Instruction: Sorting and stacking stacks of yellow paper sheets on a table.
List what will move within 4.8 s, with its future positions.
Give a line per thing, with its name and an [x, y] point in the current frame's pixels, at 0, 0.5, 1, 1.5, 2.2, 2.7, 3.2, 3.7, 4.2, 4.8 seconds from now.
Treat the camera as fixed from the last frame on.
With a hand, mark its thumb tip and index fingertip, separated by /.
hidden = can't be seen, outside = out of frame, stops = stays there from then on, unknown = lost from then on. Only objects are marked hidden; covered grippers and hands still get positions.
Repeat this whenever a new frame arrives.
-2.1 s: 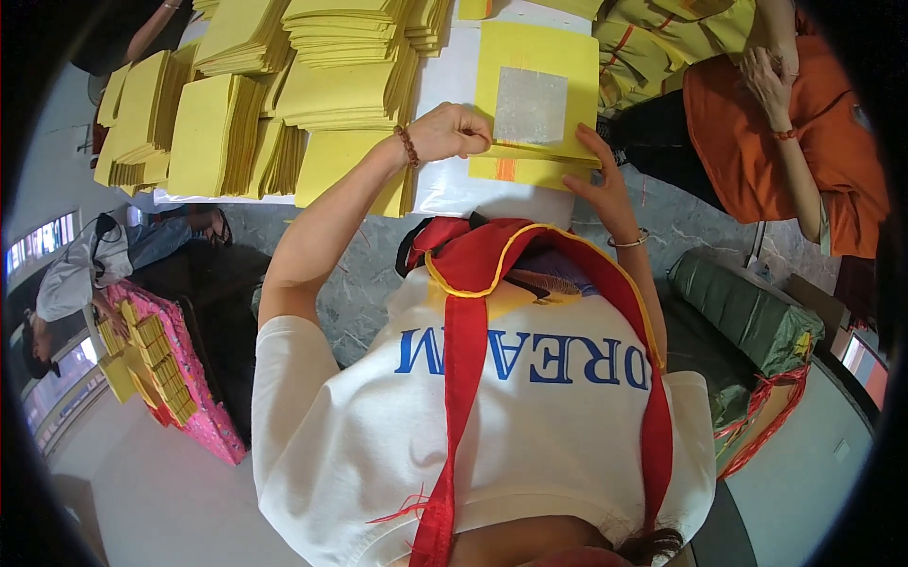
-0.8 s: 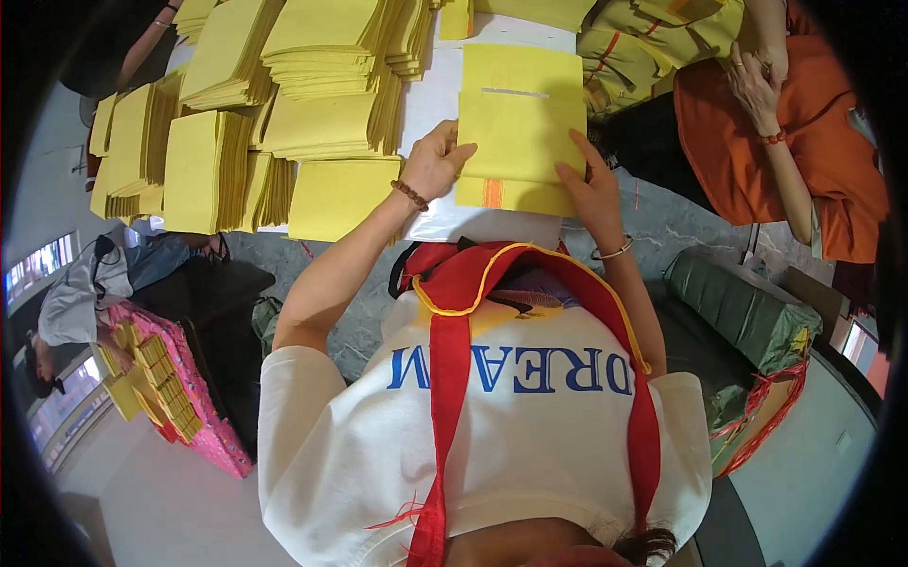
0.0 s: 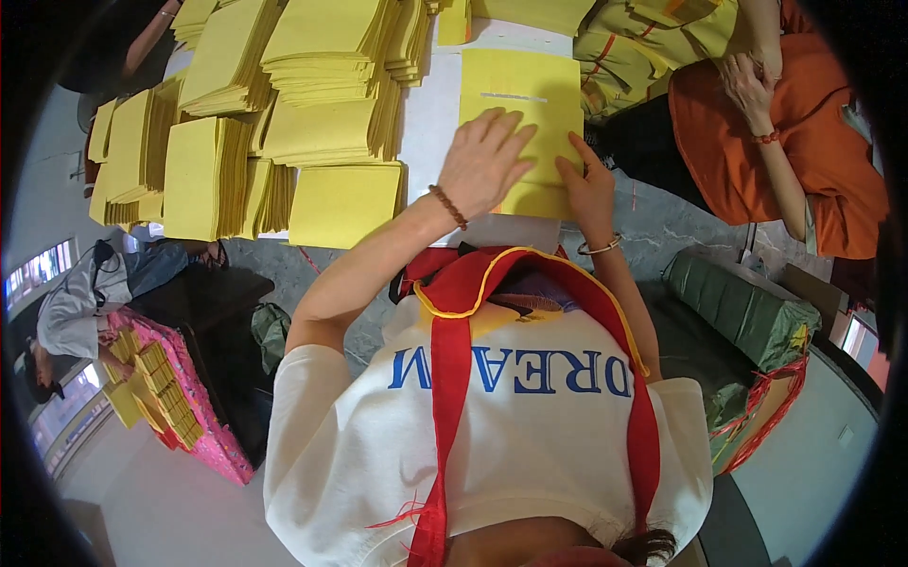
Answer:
yellow paper sheets with silver square: [528, 140] [528, 143] [520, 138] [352, 222] [354, 205] [349, 206] [341, 202] stops
left hand: [524, 160]/[526, 126] [532, 178]/[535, 138] [527, 171]/[544, 137] [347, 252]/[361, 220] [344, 245]/[360, 202] [344, 246]/[353, 198] [473, 207]/[480, 180] [477, 189]/[472, 184] [474, 182]/[471, 177] [471, 174]/[468, 171]
right hand: [559, 161]/[570, 136] [531, 210]/[547, 168] [593, 172]/[592, 149] [584, 164]/[581, 145] [572, 172]/[574, 152] [564, 177]/[568, 155] [556, 178]/[565, 157] [559, 179]/[567, 157] [577, 169]/[566, 157] [558, 183]/[565, 157]

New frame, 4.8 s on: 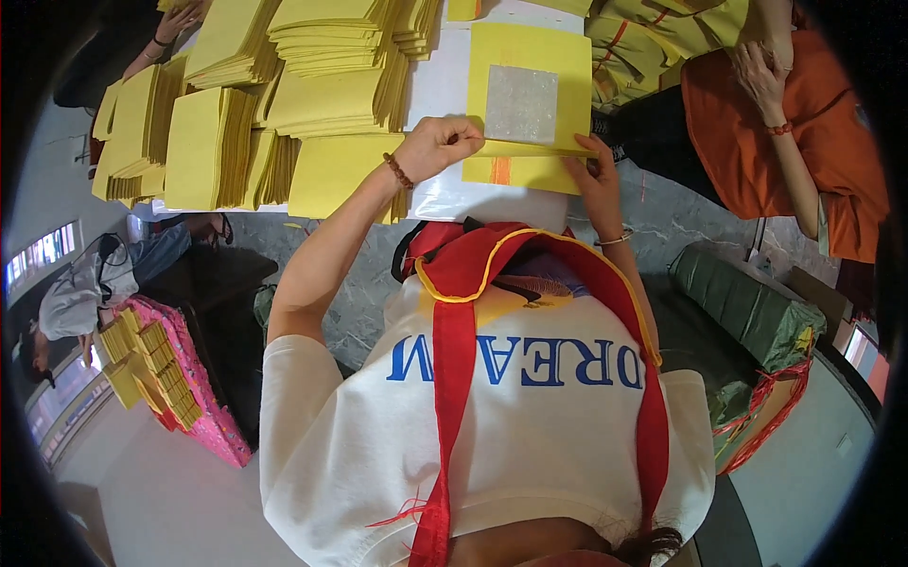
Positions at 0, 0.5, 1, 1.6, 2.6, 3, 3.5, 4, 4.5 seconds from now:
yellow paper sheets with silver square: [528, 99] [531, 104] [536, 118] [529, 105] [531, 108] [533, 109] [532, 122] [341, 178] [354, 175]
left hand: [480, 148]/[477, 146] [472, 134]/[495, 108] [480, 140]/[477, 136] [482, 107]/[468, 113] [538, 130]/[536, 94] [528, 147]/[542, 109] [530, 134]/[548, 100] [338, 203]/[350, 170] [357, 224]/[365, 175]
right hand: [568, 163]/[576, 137] [576, 156]/[585, 131] [570, 161]/[571, 142] [571, 123]/[582, 102] [564, 138]/[585, 110] [529, 168]/[553, 126] [605, 161]/[620, 141] [578, 166]/[583, 145] [578, 164]/[580, 148]

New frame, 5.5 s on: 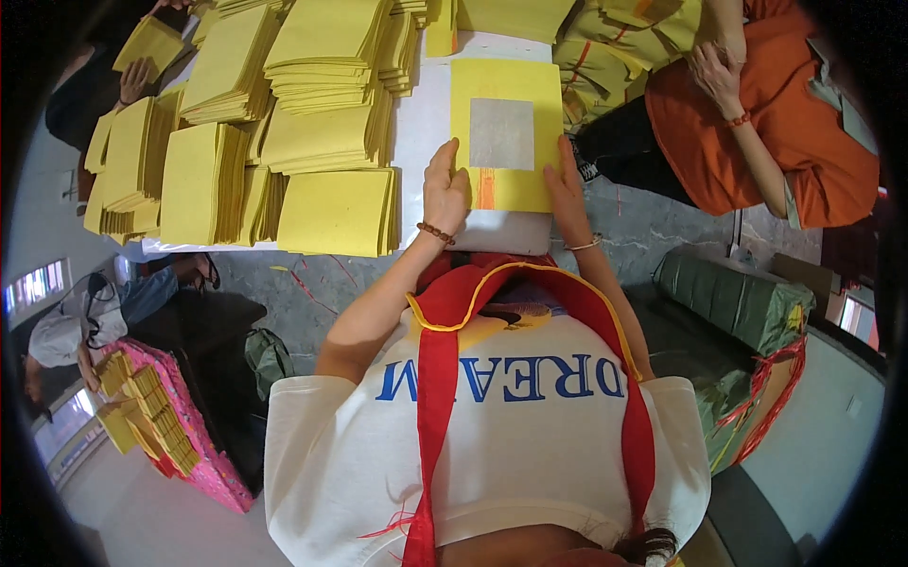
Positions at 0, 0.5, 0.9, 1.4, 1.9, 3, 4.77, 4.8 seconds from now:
left hand: [462, 172]/[453, 142] [475, 207]/[483, 184] [471, 186]/[468, 182] [470, 180]/[470, 180] [470, 171]/[468, 175] [463, 157]/[455, 160] [520, 176]/[515, 130] [521, 178]/[517, 131]
right hand: [546, 166]/[560, 136] [543, 178]/[543, 170] [569, 162]/[541, 168] [575, 155]/[541, 165] [569, 167]/[546, 163] [541, 184]/[540, 161] [521, 192]/[535, 153] [521, 192]/[535, 153]

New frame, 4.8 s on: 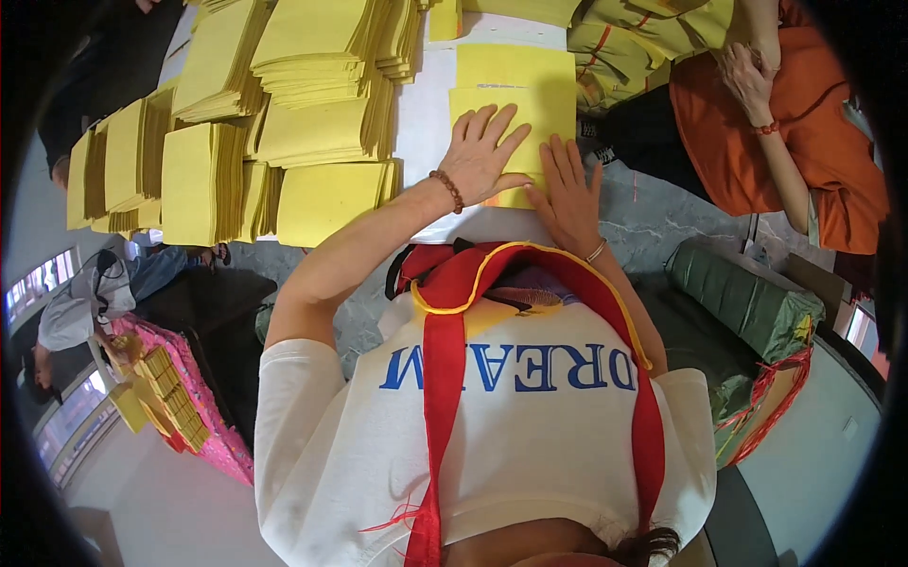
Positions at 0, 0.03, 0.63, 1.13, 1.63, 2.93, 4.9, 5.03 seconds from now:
yellow paper sheets with silver square: [511, 137] [510, 137] [462, 163] [342, 201] [328, 202] stops
yellow paper sheets with silver square: hidden hidden [505, 128] [505, 128] [505, 128] [516, 122] [523, 139] [525, 127]
left hand: [527, 172]/[524, 123] [528, 174]/[525, 124] [387, 197]/[425, 146] [321, 237]/[342, 204] [364, 236]/[352, 193] [471, 174]/[476, 169] [463, 164]/[463, 159] [470, 145]/[462, 148]
right hand: [528, 188]/[544, 148] [528, 188]/[544, 147] [572, 163]/[579, 135] [574, 160]/[565, 142] [549, 176]/[557, 156] [581, 146]/[554, 151] [555, 185]/[556, 166] [558, 156]/[564, 133]

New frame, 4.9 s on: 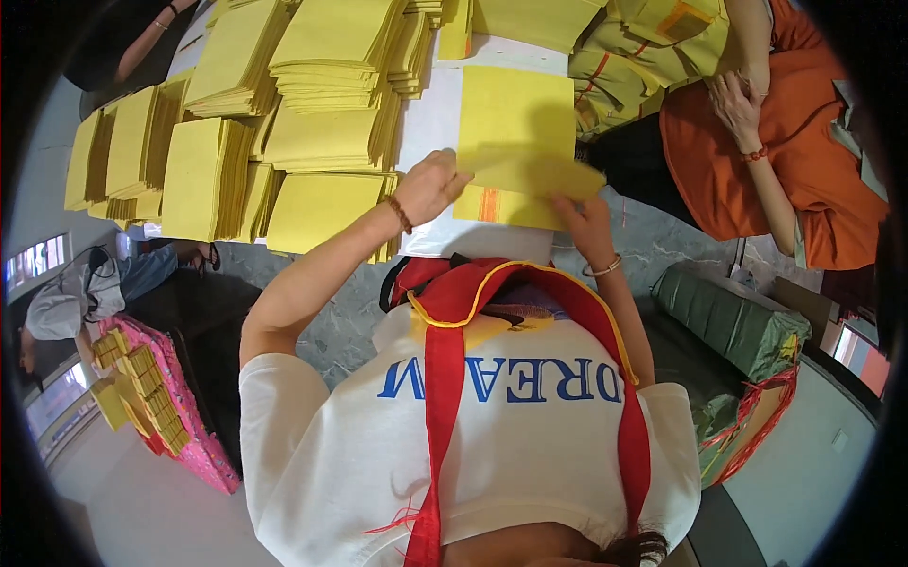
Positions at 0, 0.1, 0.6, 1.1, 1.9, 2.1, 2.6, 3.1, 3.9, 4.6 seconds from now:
yellow paper sheets with silver square: [525, 159] [527, 148] [518, 146] [526, 147] [517, 145] [520, 147] [328, 217] [332, 213] [317, 209] [317, 209]
left hand: [464, 180]/[464, 176] [473, 163]/[463, 165] [473, 161]/[458, 127] [519, 160]/[521, 126] [525, 195]/[536, 158] [532, 175]/[545, 140] [303, 236]/[320, 203] [318, 259]/[341, 212] [479, 207]/[482, 194] [475, 187]/[474, 185]
right hand: [551, 205]/[553, 187] [556, 177]/[563, 156] [553, 173]/[565, 149] [553, 172]/[564, 149] [521, 215]/[539, 172] [562, 199]/[575, 165] [555, 186]/[562, 156] [539, 198]/[541, 175] [542, 195]/[538, 180] [575, 179]/[545, 176]

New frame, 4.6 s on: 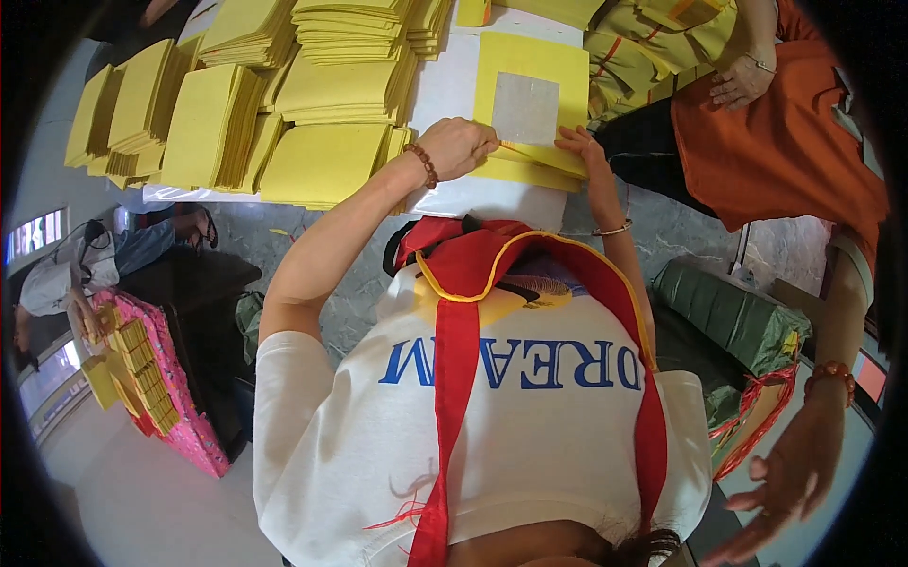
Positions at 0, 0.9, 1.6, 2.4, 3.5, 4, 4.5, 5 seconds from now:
yellow paper sheets with silver square: [529, 106] [530, 105] [532, 124] [534, 116] stops
left hand: [488, 147]/[486, 147] [491, 139]/[483, 141] [466, 144]/[500, 132] [493, 122]/[478, 130] [508, 106]/[511, 82] [527, 135]/[533, 108] [527, 155]/[539, 118] [539, 138]/[546, 113]
right hand: [588, 145]/[557, 143] [565, 163]/[564, 137] [574, 179]/[572, 153] [569, 134]/[570, 121] [565, 134]/[577, 115] [558, 148]/[576, 121] unknown

